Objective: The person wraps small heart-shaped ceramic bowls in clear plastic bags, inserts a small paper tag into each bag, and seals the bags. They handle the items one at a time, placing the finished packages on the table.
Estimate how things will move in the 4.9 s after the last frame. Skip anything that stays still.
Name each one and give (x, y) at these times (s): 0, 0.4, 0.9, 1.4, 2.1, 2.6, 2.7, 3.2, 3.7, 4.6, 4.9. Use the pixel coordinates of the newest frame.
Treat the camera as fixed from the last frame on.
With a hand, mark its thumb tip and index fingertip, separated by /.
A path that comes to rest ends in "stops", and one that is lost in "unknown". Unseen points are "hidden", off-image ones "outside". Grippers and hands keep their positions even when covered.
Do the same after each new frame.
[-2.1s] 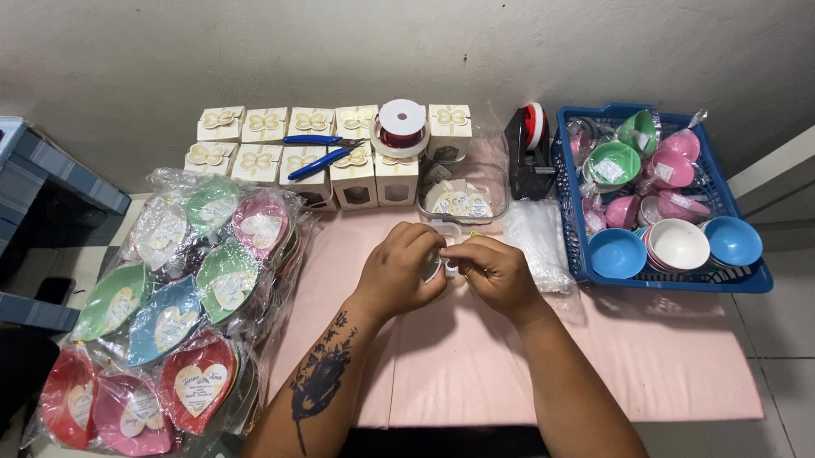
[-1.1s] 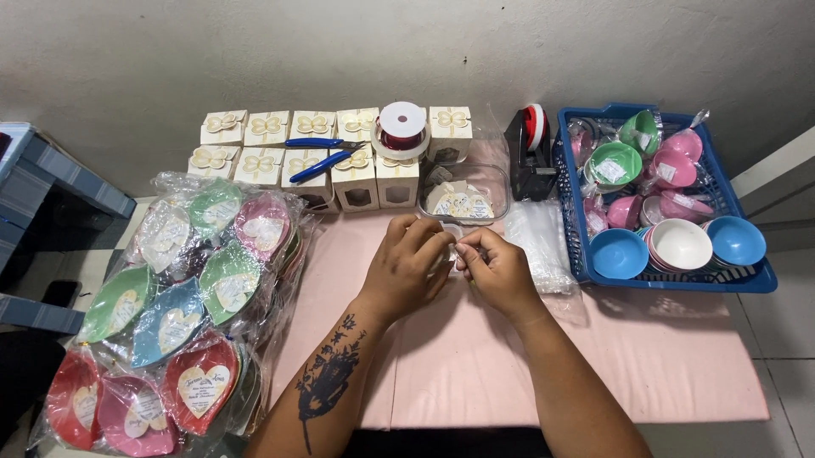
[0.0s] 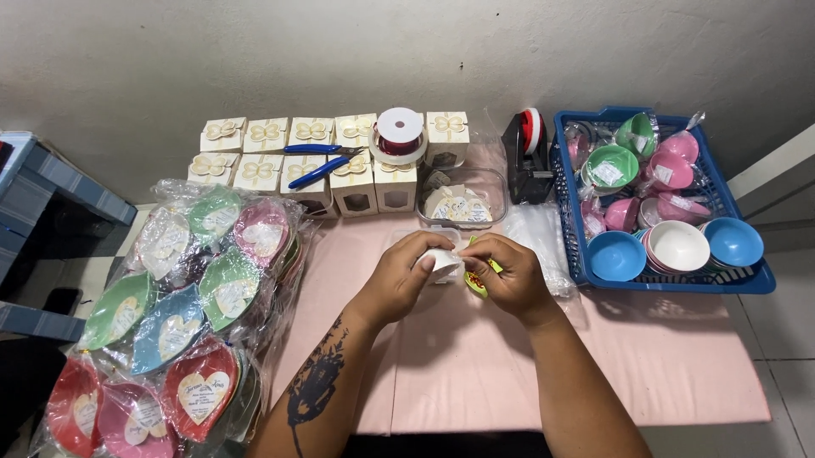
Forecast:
white bowl in clear plastic bag: (441, 265) (437, 270) (436, 270) (435, 268) (437, 260) (431, 265) (429, 269) (432, 273) (438, 291) (440, 309) (440, 318)
left hand: (437, 257)/(452, 244) (450, 283)/(453, 248) (450, 271)/(444, 257) (451, 267)/(446, 248) (442, 257)/(441, 256) (450, 272)/(453, 245) (450, 277)/(450, 253) (461, 286)/(452, 264) (461, 284)/(460, 279) (463, 279)/(465, 290) (469, 295)/(469, 304)
right hand: (465, 253)/(460, 254) (465, 256)/(458, 256) (455, 265)/(453, 261) (459, 253)/(452, 252) (454, 252)/(449, 246) (456, 262)/(449, 263) (454, 263)/(449, 264) (458, 261)/(451, 263) (458, 258)/(452, 264) (478, 280)/(469, 227) (467, 290)/(456, 275)

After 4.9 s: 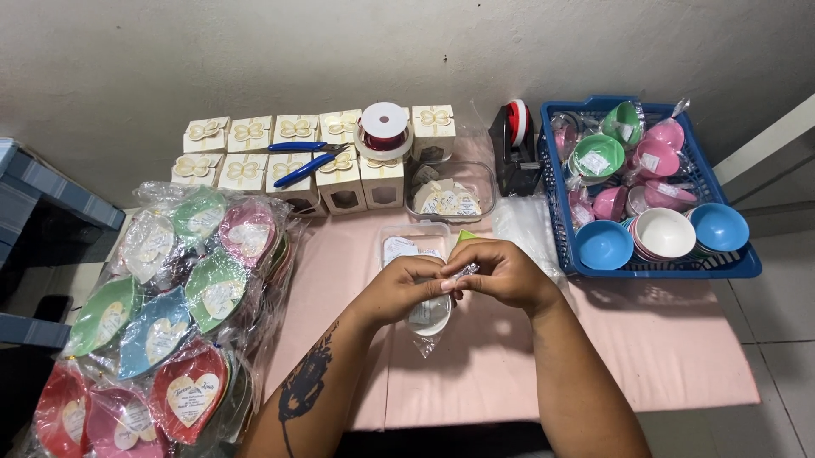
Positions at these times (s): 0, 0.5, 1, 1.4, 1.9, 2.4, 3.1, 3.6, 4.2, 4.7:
white bowl in clear plastic bag: (429, 312) (434, 287) (436, 286) (433, 277) stops
left hand: (457, 288)/(457, 297) (449, 261)/(448, 257) (451, 268)/(451, 269) (438, 254)/(440, 258) stops
right hand: (455, 283)/(444, 268) (450, 249)/(453, 245) (455, 242)/(464, 256) (479, 229)/(481, 231) (470, 259)/(466, 253) (470, 263)/(466, 255) (471, 259)/(470, 255) (469, 261)/(467, 256) (470, 260)/(468, 257) (471, 242)/(468, 239)

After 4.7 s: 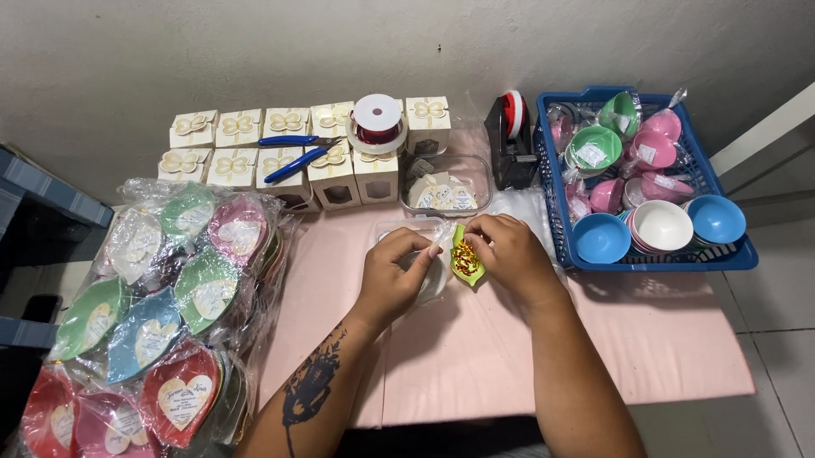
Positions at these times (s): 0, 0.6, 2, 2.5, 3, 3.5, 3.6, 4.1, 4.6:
small metallic twist tie: (469, 244) (448, 255) (442, 250) (445, 259) (441, 250) stops
right hand: (468, 237)/(465, 234) (450, 239)/(448, 242) (444, 244)/(438, 237) (448, 257)/(443, 247) (448, 251)/(446, 242) stops

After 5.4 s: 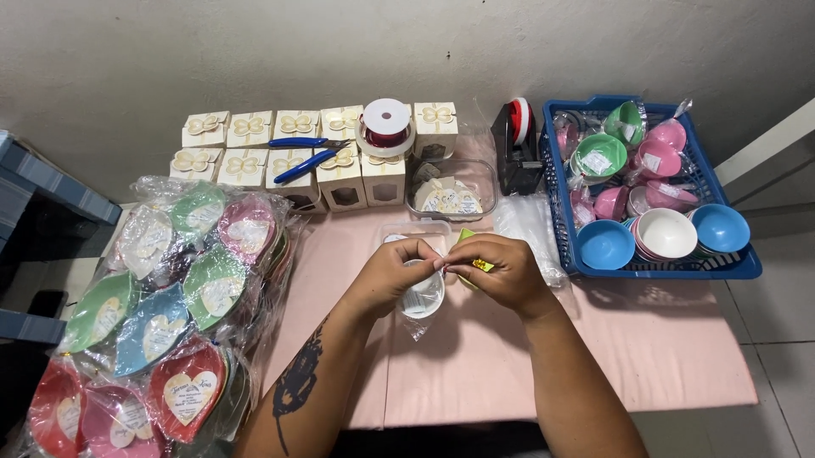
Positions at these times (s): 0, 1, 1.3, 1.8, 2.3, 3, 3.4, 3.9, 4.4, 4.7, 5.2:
white bowl in clear plastic bag: (422, 293) (430, 285) (429, 285) (433, 270) (432, 275) (432, 264) (433, 267) (447, 220) (537, 201) (665, 170) (674, 165)
left hand: (444, 269)/(440, 268) (445, 260)/(442, 262) (445, 259)/(441, 260) (441, 255)/(438, 257) (439, 249)/(437, 249) (427, 242)/(427, 238) (416, 232)/(430, 230) (391, 244)/(402, 229) (387, 238)/(398, 233) (391, 237)/(399, 232) (429, 267)/(435, 256)
right hand: (447, 267)/(443, 260) (451, 266)/(454, 256) (450, 264)/(453, 253) (448, 257)/(448, 251) (449, 256)/(448, 251) (460, 249)/(459, 251) (462, 251)/(467, 268) (481, 227)/(476, 240) (581, 203)/(572, 214) (671, 183)/(690, 184) (561, 305)/(557, 306)

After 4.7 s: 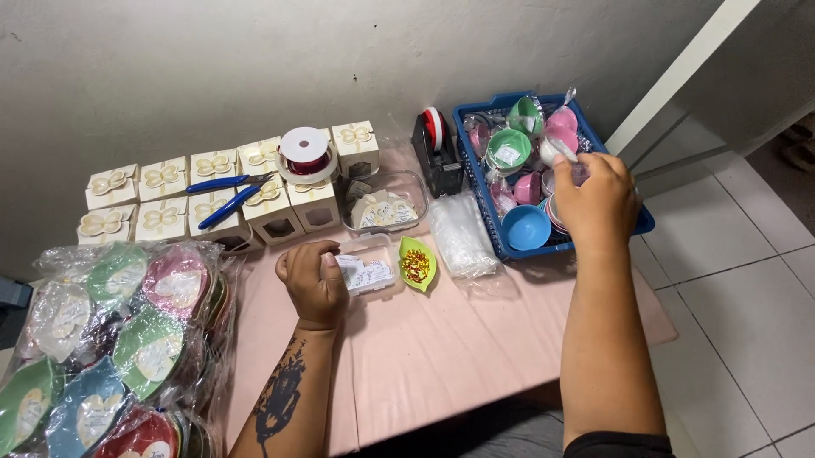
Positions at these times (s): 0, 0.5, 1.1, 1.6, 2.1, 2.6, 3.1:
left hand: (328, 257)/(337, 251) (372, 278)/(375, 267) (468, 297)/(475, 270) (459, 287)/(468, 254) (459, 290)/(471, 255) (459, 292)/(470, 264) (457, 294)/(465, 271)
right hand: (563, 162)/(579, 160) (495, 287)/(492, 289) (494, 284)/(487, 263) (486, 275)/(477, 261) (484, 269)/(476, 252) (482, 268)/(479, 267) (484, 273)/(481, 272)

